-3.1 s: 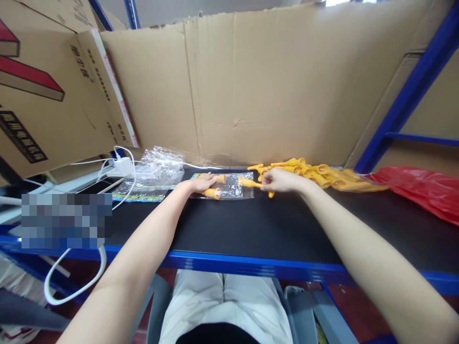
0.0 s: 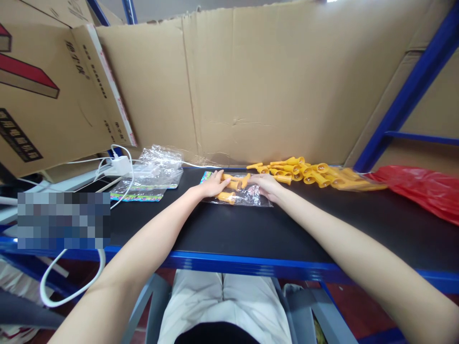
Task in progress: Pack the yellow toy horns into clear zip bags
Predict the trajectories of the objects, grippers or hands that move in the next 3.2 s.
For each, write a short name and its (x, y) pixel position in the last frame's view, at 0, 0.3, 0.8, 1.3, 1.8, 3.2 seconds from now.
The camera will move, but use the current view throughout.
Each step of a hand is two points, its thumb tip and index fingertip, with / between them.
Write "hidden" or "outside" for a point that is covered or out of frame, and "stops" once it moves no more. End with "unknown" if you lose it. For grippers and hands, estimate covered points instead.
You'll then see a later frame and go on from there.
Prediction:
clear zip bag with colorful header: (234, 189) (235, 189) (233, 189) (232, 188) (230, 186) (225, 182)
bunch of yellow toy horns: (240, 182) (239, 181) (239, 182) (233, 182) (229, 180) (226, 178)
left hand: (230, 179)/(224, 170) (230, 177)/(224, 168) (230, 180)/(225, 169) (230, 180)/(224, 172) (228, 180)/(221, 183) (217, 178)/(213, 181)
right hand: (246, 181)/(245, 181) (245, 180)/(245, 180) (244, 179)/(247, 185) (239, 185)/(235, 187) (238, 184)/(235, 182) (261, 180)/(261, 171)

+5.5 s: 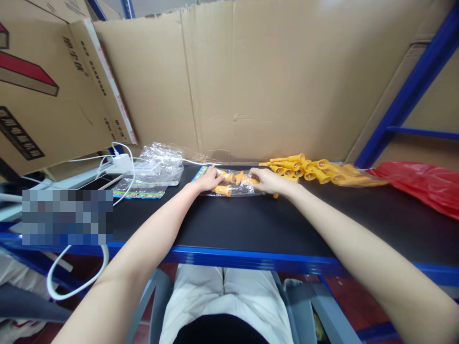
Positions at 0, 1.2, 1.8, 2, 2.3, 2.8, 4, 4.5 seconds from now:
clear zip bag with colorful header: (229, 183) (229, 183) (230, 182) (229, 182) (225, 181) (219, 178) stops
bunch of yellow toy horns: (252, 181) (238, 180) (235, 181) (233, 181) (230, 180) hidden hidden hidden
bunch of yellow toy horns: hidden hidden (284, 179) (284, 179) (284, 179) (272, 177) (263, 185) (260, 181)
left hand: (224, 177)/(218, 180) (224, 173)/(221, 179) (222, 168)/(221, 171) (221, 168)/(220, 170) (226, 170)/(224, 167) (219, 170)/(218, 167) stops
right hand: (252, 185)/(248, 181) (246, 186)/(247, 186) (247, 186)/(252, 192) (245, 188)/(245, 191) (244, 189)/(239, 189) (270, 179)/(270, 179) (269, 184)/(264, 181) (268, 185)/(272, 183)

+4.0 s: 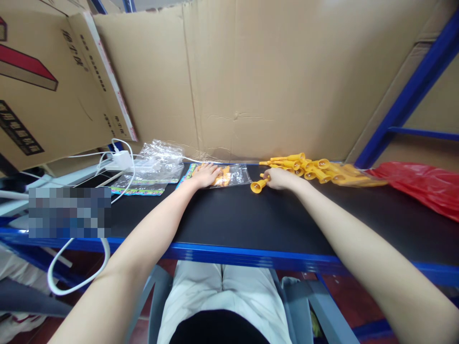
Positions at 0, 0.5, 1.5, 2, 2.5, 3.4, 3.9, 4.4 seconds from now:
clear zip bag with colorful header: (218, 176) (217, 176) (226, 178) (230, 179) (233, 182) stops
bunch of yellow toy horns: (263, 183) (260, 180) (251, 176) (246, 178) (238, 184) stops
left hand: (220, 169)/(219, 167) (221, 169)/(219, 168) (228, 172)/(226, 169) (219, 162)/(220, 162) (224, 161)/(229, 164) (231, 173)/(228, 164) (224, 163)/(225, 163) unknown
right hand: (269, 183)/(264, 180) (268, 184)/(272, 182) (255, 179)/(259, 178) (251, 181)/(254, 181) (247, 185)/(244, 182) (250, 182)/(253, 184) (251, 177)/(250, 172) (251, 179)/(247, 174)

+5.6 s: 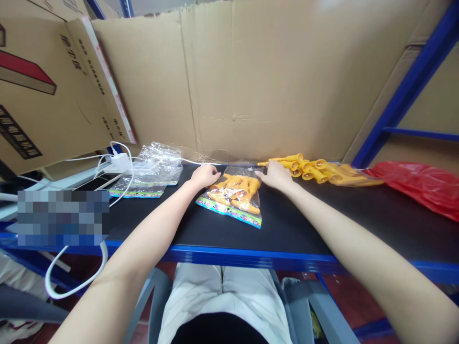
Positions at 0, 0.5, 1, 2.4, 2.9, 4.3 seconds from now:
clear zip bag with colorful header: (233, 194) (235, 196) (235, 198) (237, 202) (235, 201) (233, 204)
left hand: (223, 174)/(218, 178) (225, 177)/(221, 180) (219, 174)/(213, 167) (219, 180)/(221, 174) (211, 180)/(216, 182) (224, 170)/(227, 177)
right hand: (256, 172)/(265, 170) (255, 177)/(257, 180) (251, 174)/(252, 175) (254, 181)/(249, 178) (257, 183)/(256, 183) (243, 177)/(238, 182)

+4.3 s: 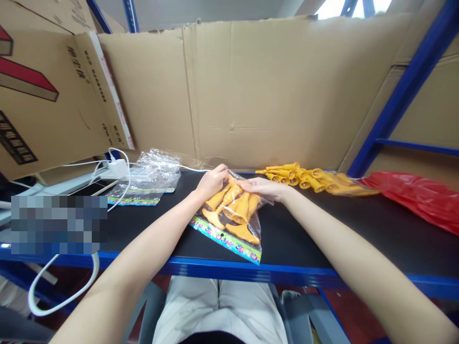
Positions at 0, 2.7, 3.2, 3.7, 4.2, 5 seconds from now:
clear zip bag with colorful header: (231, 213) (343, 180) (348, 181) stops
clear zip bag with colorful header: hidden (145, 179) (145, 179) (147, 177) (155, 172) (228, 186)
left hand: (222, 177)/(225, 184) (203, 181)/(204, 174) (181, 189)/(176, 173) (180, 186)/(176, 176) (179, 175)/(180, 162) (223, 187)/(229, 184)
right hand: (241, 185)/(236, 191) (343, 171)/(357, 166) (288, 171)/(288, 158) (275, 186)/(271, 176) unknown

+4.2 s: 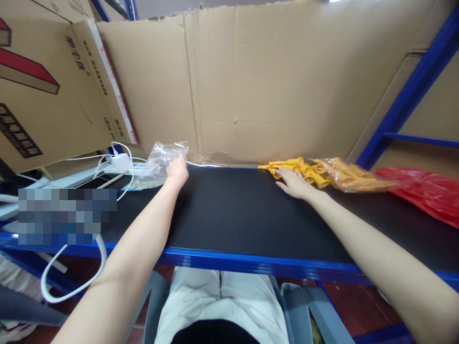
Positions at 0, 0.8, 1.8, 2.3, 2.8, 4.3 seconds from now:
clear zip bag with colorful header: (158, 166) (231, 181) (225, 177) stops
bunch of yellow toy horns: (270, 167) (270, 167) (270, 167) (268, 168) (262, 173) (261, 164)
left hand: (182, 170)/(182, 157) (226, 182)/(232, 178) (226, 182)/(215, 175) (223, 182)/(214, 175) unknown

